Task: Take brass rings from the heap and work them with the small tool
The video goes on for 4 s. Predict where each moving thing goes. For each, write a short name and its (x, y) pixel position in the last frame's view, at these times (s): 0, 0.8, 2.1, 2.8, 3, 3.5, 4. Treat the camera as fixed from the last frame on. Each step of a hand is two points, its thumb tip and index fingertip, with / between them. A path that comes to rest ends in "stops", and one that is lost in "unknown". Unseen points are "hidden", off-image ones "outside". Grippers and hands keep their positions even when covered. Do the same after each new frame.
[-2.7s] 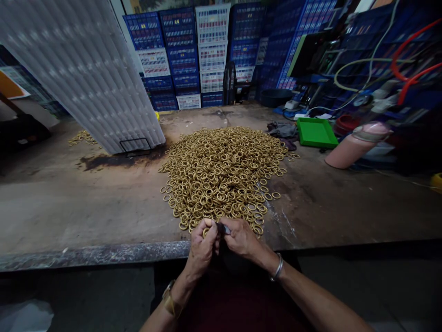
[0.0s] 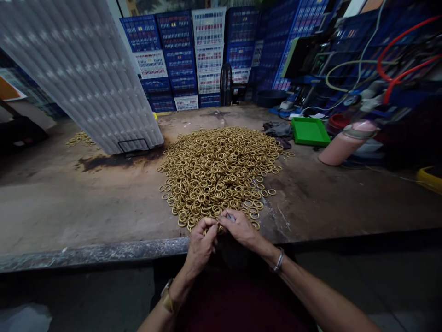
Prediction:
small grey tool with dark tip: (230, 218) (223, 228) (258, 205) (232, 221) (228, 222) (231, 221) (224, 233)
left hand: (218, 224)/(219, 227) (215, 221)/(216, 230) (229, 266)/(226, 276) (218, 222)/(219, 231) (220, 225)/(221, 229) (216, 226)/(218, 232) (216, 228)/(217, 236)
right hand: (218, 218)/(222, 225) (224, 229)/(222, 233) (257, 207)/(254, 206) (222, 220)/(223, 223) (218, 220)/(221, 227) (222, 221)/(224, 228) (225, 235)/(223, 238)

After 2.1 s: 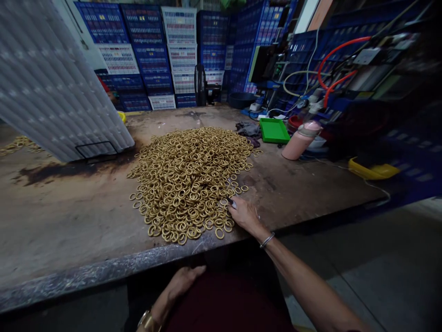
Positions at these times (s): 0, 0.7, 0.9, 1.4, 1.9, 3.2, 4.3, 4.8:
small grey tool with dark tip: (232, 203) (206, 222) (202, 224) (205, 222) (200, 235) (221, 238) (215, 220) (218, 217)
bunch of brass rings: hidden (193, 232) (191, 234) (192, 234) (187, 239) (193, 251) (199, 232) (200, 232)
left hand: (206, 269)/(204, 279) (191, 226)/(194, 235) (193, 229)/(195, 233) (189, 231)/(193, 237) (189, 233)/(191, 241) (195, 234)/(198, 239) (203, 226)/(203, 229) (202, 227)/(202, 233)
right hand: (231, 205)/(229, 204) (196, 224)/(197, 226) (192, 224)/(196, 230) (197, 224)/(199, 231) (201, 238)/(199, 241) (223, 239)/(220, 235) (203, 222)/(207, 227) (207, 220)/(208, 227)

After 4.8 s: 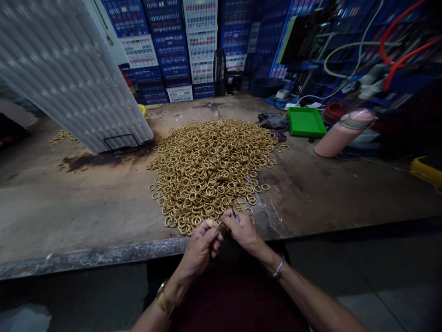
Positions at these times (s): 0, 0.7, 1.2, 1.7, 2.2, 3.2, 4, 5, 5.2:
small grey tool with dark tip: (235, 216) (233, 221) (253, 207) (253, 204) (236, 216) (224, 228) (264, 212) (243, 213) (238, 214)
bunch of brass rings: (216, 229) (215, 235) (211, 242) (219, 233) (217, 226) (212, 231) (209, 242) (223, 226) (218, 226)
left hand: (218, 225)/(218, 230) (219, 231)/(218, 236) (214, 227)/(218, 227) (225, 225)/(225, 222) (220, 220)/(221, 227) (219, 223)/(219, 232) (213, 225)/(218, 226) (230, 218)/(230, 216) (226, 216)/(227, 221)
right hand: (223, 217)/(224, 224) (235, 222)/(230, 220) (250, 209)/(249, 202) (248, 205)/(247, 205) (225, 216)/(228, 219) (225, 229)/(222, 232) (261, 213)/(259, 207) (240, 211)/(238, 211) (232, 212)/(231, 214)

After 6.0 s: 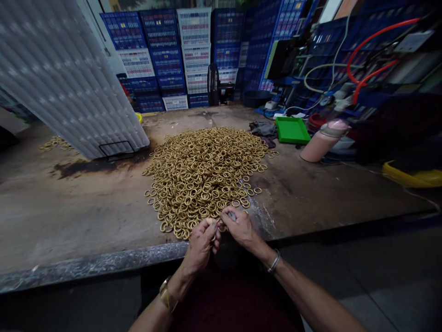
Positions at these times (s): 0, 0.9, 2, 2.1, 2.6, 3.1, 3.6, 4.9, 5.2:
small grey tool with dark tip: (231, 216) (250, 215) (229, 214) (225, 216) (225, 214) (223, 216) (220, 226) (248, 206) (247, 206)
bunch of brass rings: (215, 231) (206, 247) (208, 223) (207, 223) (207, 228) (206, 230) (205, 229) (198, 245) (200, 243)
left hand: (217, 222)/(219, 228) (210, 226)/(210, 235) (216, 214)/(216, 216) (213, 214)/(213, 220) (210, 222)/(213, 225) (208, 224)/(210, 233) (205, 223)/(207, 231) (202, 226)/(202, 234) (203, 226)/(208, 224)
right hand: (222, 214)/(222, 221) (243, 214)/(243, 213) (225, 214)/(221, 214) (219, 216)/(217, 217) (213, 215)/(215, 222) (211, 220)/(210, 223) (214, 225)/(216, 231) (242, 208)/(240, 206) (244, 208)/(245, 204)

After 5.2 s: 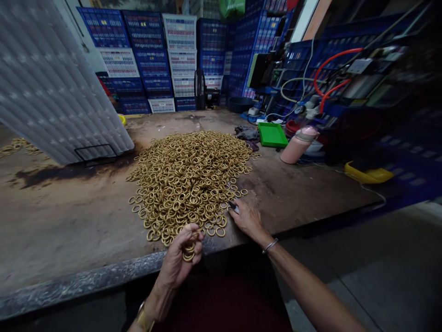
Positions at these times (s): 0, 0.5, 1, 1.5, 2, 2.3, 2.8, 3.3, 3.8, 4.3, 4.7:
small grey tool with dark tip: (234, 207) (222, 219) (209, 222) (211, 221) (204, 236) (211, 229) (212, 211) (216, 213) (207, 222) (206, 224) (210, 220)
bunch of brass rings: (189, 250) (196, 239) (193, 237) (193, 240) (189, 242) (189, 249) (183, 251) (186, 245) (187, 236) (189, 236) (191, 241)
left hand: (192, 231)/(197, 229) (202, 228)/(203, 228) (197, 229)/(200, 237) (194, 231)/(195, 240) (194, 233)/(194, 243) (192, 239)/(193, 249) (187, 235)/(189, 234) (191, 228)/(193, 231) (193, 227)/(194, 230) (195, 229)/(197, 235) (193, 230)/(196, 236)
right hand: (232, 210)/(232, 206) (215, 218)/(216, 219) (199, 223)/(203, 228) (200, 224)/(201, 229) (201, 238)/(202, 243) (208, 228)/(208, 232) (211, 212)/(209, 209) (207, 213)/(208, 218) (195, 223)/(200, 232) stops

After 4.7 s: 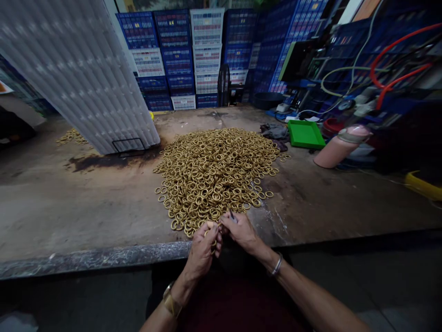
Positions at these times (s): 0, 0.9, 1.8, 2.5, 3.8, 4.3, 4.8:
small grey tool with dark tip: (233, 218) (225, 233) (249, 215) (241, 207) (230, 215) (230, 215) (233, 213)
bunch of brass rings: (214, 235) (208, 236) (210, 254) (210, 240) (210, 230) (214, 235) (215, 237)
left hand: (218, 225)/(219, 232) (216, 228)/(214, 238) (215, 239)/(215, 239) (213, 227)/(213, 228) (220, 224)/(219, 228) stops
right hand: (220, 217)/(223, 226) (221, 236)/(223, 242) (248, 218)/(244, 213) (230, 209)/(230, 211) (217, 216)/(222, 221) (218, 218)/(220, 221) (222, 214)/(223, 220)

